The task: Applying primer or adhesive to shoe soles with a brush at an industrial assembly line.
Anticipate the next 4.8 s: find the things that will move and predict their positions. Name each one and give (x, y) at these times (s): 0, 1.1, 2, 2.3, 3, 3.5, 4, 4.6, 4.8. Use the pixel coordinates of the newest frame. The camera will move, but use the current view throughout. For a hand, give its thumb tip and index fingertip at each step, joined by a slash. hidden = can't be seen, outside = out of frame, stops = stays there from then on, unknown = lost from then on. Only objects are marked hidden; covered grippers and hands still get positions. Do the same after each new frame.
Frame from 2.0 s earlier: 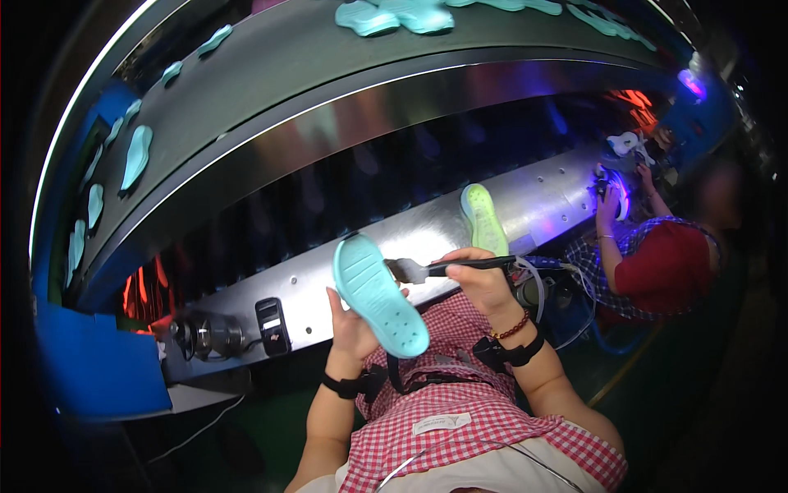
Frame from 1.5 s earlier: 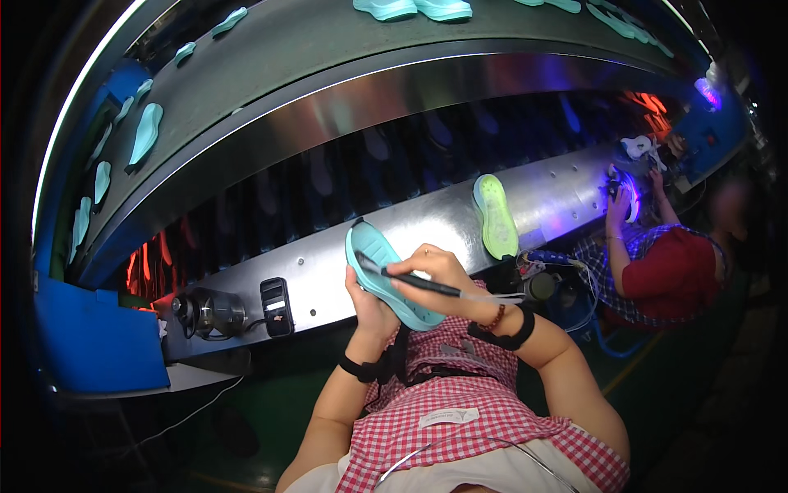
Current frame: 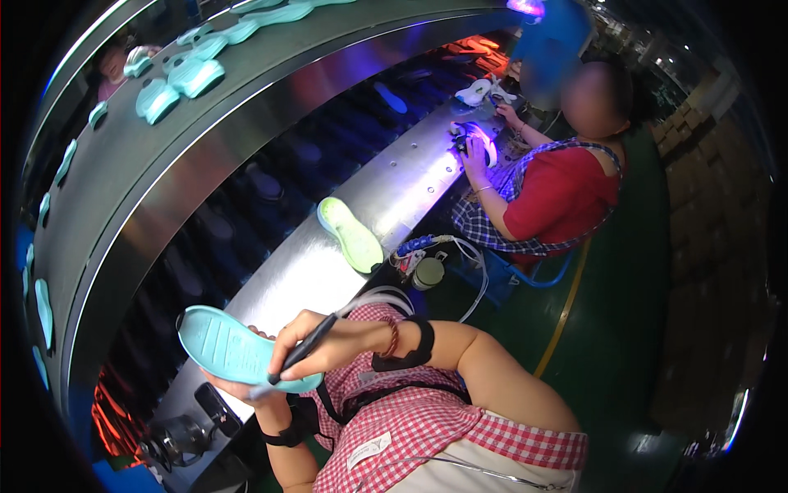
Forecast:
black-handled glue brush with feed tube: (299, 351) (343, 332) (316, 341) (315, 350) (324, 351) (359, 364) (324, 357) (309, 361) (324, 393)
turquoise shoe sole: (244, 352) (238, 335) (210, 357) (216, 320) (284, 338) (273, 364) (258, 376) (247, 373) (229, 378)
left hand: (202, 369)/(220, 323) (194, 362)/(216, 308) (175, 398)/(185, 326) (210, 364)/(231, 322) (246, 355)/(277, 342) (222, 396)/(257, 373) (207, 372)/(252, 330) (198, 397)/(217, 337) (184, 408)/(193, 344)
right hand: (292, 379)/(276, 372) (331, 355)/(313, 346) (319, 353)/(303, 345) (312, 363)/(296, 356) (333, 364)/(311, 367) (363, 373)/(342, 376) (329, 368)/(311, 359) (305, 381)/(288, 372) (320, 409)/(300, 407)

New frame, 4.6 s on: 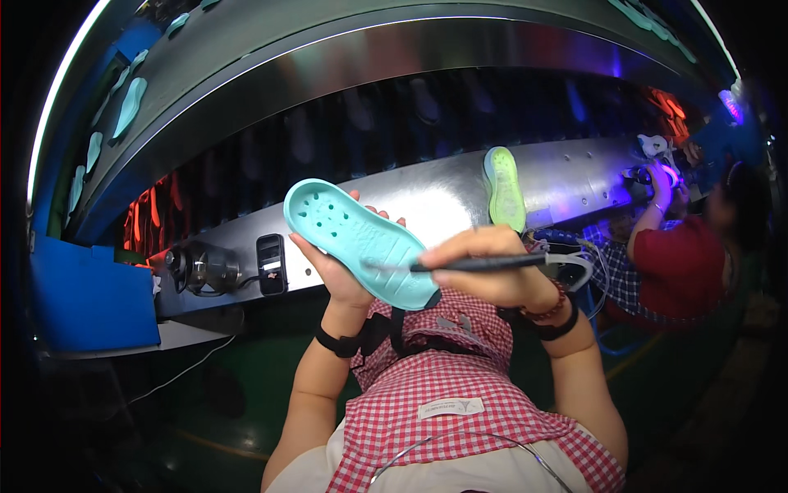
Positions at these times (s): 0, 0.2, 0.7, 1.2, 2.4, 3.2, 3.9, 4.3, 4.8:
black-handled glue brush with feed tube: (458, 264) (455, 302) (449, 245) (448, 267) (481, 278) (489, 196) (520, 224) (504, 215) (512, 212)
turquoise shoe sole: (361, 244) (342, 236) (332, 201) (361, 168) (418, 263) (399, 245) (147, 89) (141, 94) (141, 94)
turquoise shoe sole: outside outside outside outside outside outside outside outside (279, 33)
left hand: (287, 237)/(355, 193) (265, 238)/(328, 182) (253, 203)/(322, 152) (323, 207)/(359, 168) (399, 236)/(425, 233) (369, 243)/(398, 227) (125, 130)/(153, 97) outside (225, 44)/(233, 53)
right hand: (438, 281)/(428, 262) (436, 316)/(422, 302) (449, 256)/(437, 242) (438, 281)/(428, 265) (489, 288)/(463, 286) (478, 201)/(471, 189) (530, 226)/(520, 213) (523, 217)/(513, 209) (510, 218)/(509, 202)

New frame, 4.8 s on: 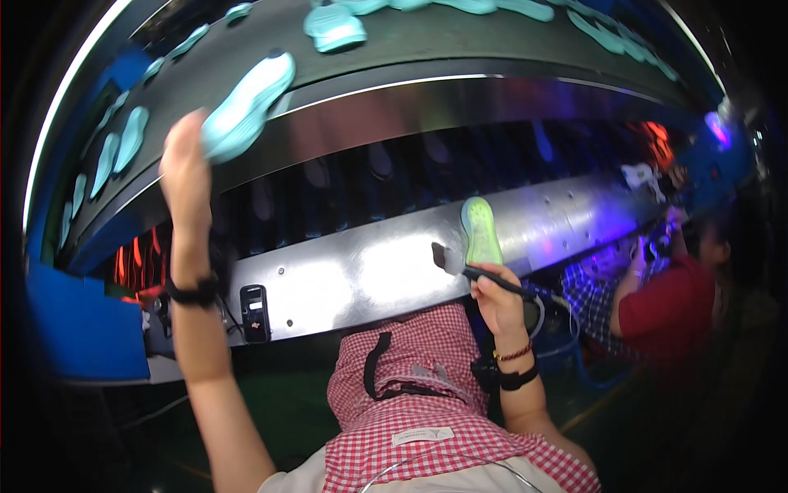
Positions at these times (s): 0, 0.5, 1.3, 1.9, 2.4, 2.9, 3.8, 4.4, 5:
black-handled glue brush with feed tube: (483, 275) (451, 290) (414, 342) (408, 348) (411, 337) (414, 348) (450, 349) (418, 318) (412, 378)
turquoise shoe sole: (248, 106) (345, 304) (348, 311) (334, 313) (302, 298) (347, 263) (369, 324) (359, 326) (318, 313)
left hand: (196, 120)/(206, 125) (327, 321)/(364, 290) (303, 304)/(348, 286) (284, 306)/(341, 285) (242, 314)/(293, 265) (304, 304)/(346, 278) (311, 317)/(347, 317) (302, 297)/(369, 286) (252, 313)/(298, 263)
right hand: (481, 282)/(480, 264) (454, 293)/(448, 278) (403, 361)/(393, 349) (390, 369)/(377, 355) (398, 354)/(387, 337) (405, 357)/(393, 342) (444, 365)/(427, 357) (403, 327)/(398, 311) (397, 393)/(382, 381)

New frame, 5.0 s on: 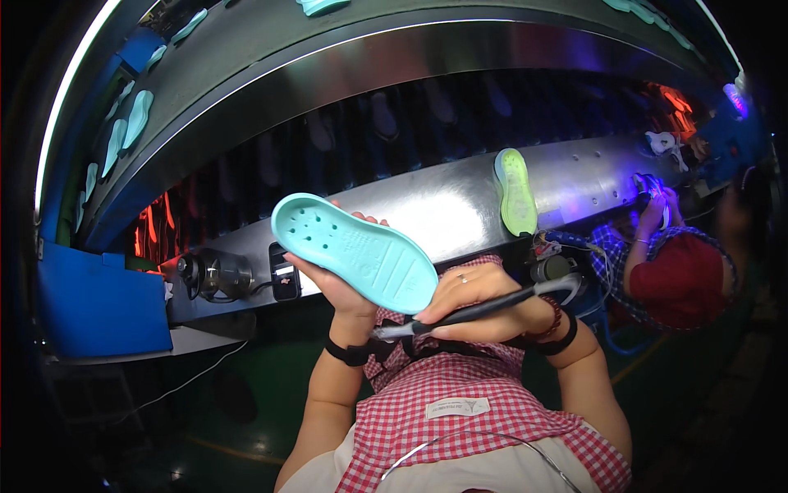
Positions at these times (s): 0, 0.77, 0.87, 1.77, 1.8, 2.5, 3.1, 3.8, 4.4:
black-handled glue brush with feed tube: (458, 316) (450, 283) (450, 270) (461, 309) (462, 295) (478, 292) (475, 212) (518, 216) (519, 217)
turquoise shoe sole: (355, 253) (347, 206) (345, 203) (389, 194) (402, 202) (415, 268) (417, 234) (171, 72) (159, 89)
turquoise shoe sole: (323, 6) (323, 6) (323, 6) (323, 6) (323, 6) (323, 6) (323, 6) (323, 6) outside
left hand: (282, 257)/(333, 201) (309, 245)/(353, 201) (307, 242)/(348, 198) (333, 213)/(387, 201) (344, 213)/(397, 207) (385, 254)/(406, 260) (381, 239)/(410, 236) (146, 79)/(165, 92) (223, 54)/(227, 58)
right hand: (442, 334)/(427, 319) (441, 283)/(430, 271) (437, 289)/(427, 274) (454, 322)/(443, 308) (460, 320)/(449, 304) (479, 305)/(458, 297) (467, 210)/(466, 194) (526, 220)/(515, 207) (516, 223)/(515, 207)

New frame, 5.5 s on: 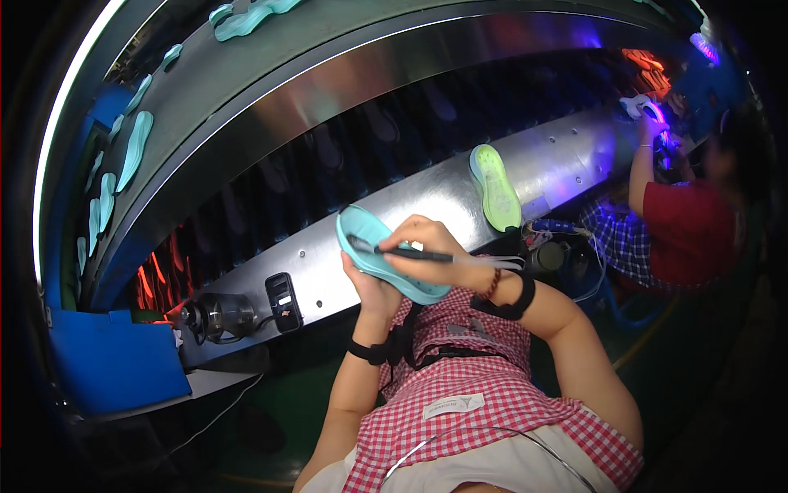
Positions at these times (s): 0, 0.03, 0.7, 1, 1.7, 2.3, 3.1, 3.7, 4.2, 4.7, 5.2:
black-handled glue brush with feed tube: (401, 253) (403, 262) (427, 254) (431, 270) (415, 262) (438, 291) (480, 268) (448, 257) (438, 305) (435, 274) (457, 304)
turquoise shoe sole: (389, 255) (382, 255) (367, 266) (329, 262) (320, 216) (409, 244) (396, 265) (385, 266) (347, 262) (336, 265) (322, 262)
left hand: (341, 253)/(375, 227) (334, 254)/(371, 227) (316, 263)/(359, 234) (273, 280)/(316, 229) (303, 270)/(344, 220) (365, 252)/(397, 247) (343, 279)/(380, 268) (336, 250)/(391, 228) (297, 267)/(344, 231) (271, 274)/(312, 217) (254, 283)/(316, 211)
right hand: (395, 262)/(386, 247) (401, 272)/(392, 258) (412, 270)/(403, 258) (418, 291)/(406, 277) (422, 261)/(408, 252) (436, 312)/(416, 304) (480, 286)/(460, 278) (442, 262)/(435, 253) (437, 314)/(422, 301) (422, 286)/(411, 272) (461, 318)/(448, 307)

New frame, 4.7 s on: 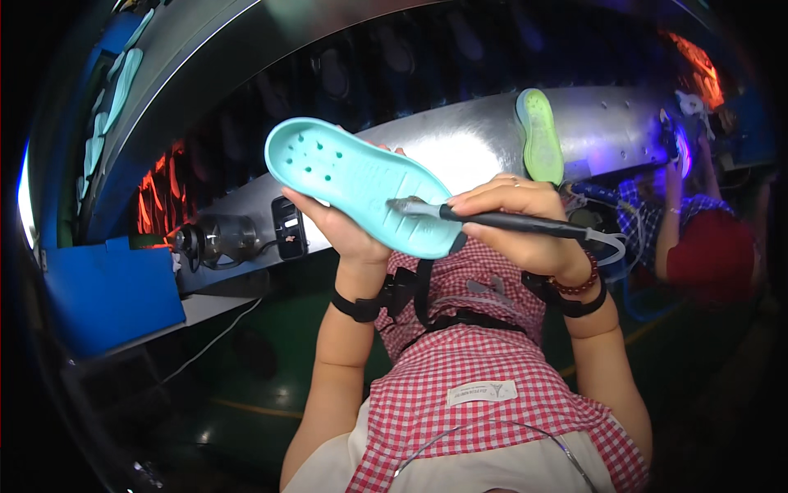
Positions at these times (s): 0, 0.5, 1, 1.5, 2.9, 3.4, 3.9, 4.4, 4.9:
black-handled glue brush with feed tube: (486, 218) (508, 260) (482, 250) (493, 251) (511, 178) (560, 187) (558, 170) (529, 175) (529, 175)
turquoise shoe sole: (364, 187) (354, 176) (348, 144) (359, 134) (441, 196) (224, 60) (154, 12) stops
left hand: (280, 193)/(339, 127) (255, 203)/(348, 116) (301, 196)/(354, 140) (289, 188)/(354, 136) (400, 193)/(437, 174) (177, 108)/(216, 49) outside outside outside
right hand: (467, 230)/(459, 210) (508, 277)/(497, 262) (484, 265)/(468, 246) (477, 278)/(468, 263) (504, 179)/(490, 166) (571, 194)/(557, 176) (563, 168)/(553, 160) (541, 177)/(532, 171) (533, 173)/(526, 168)

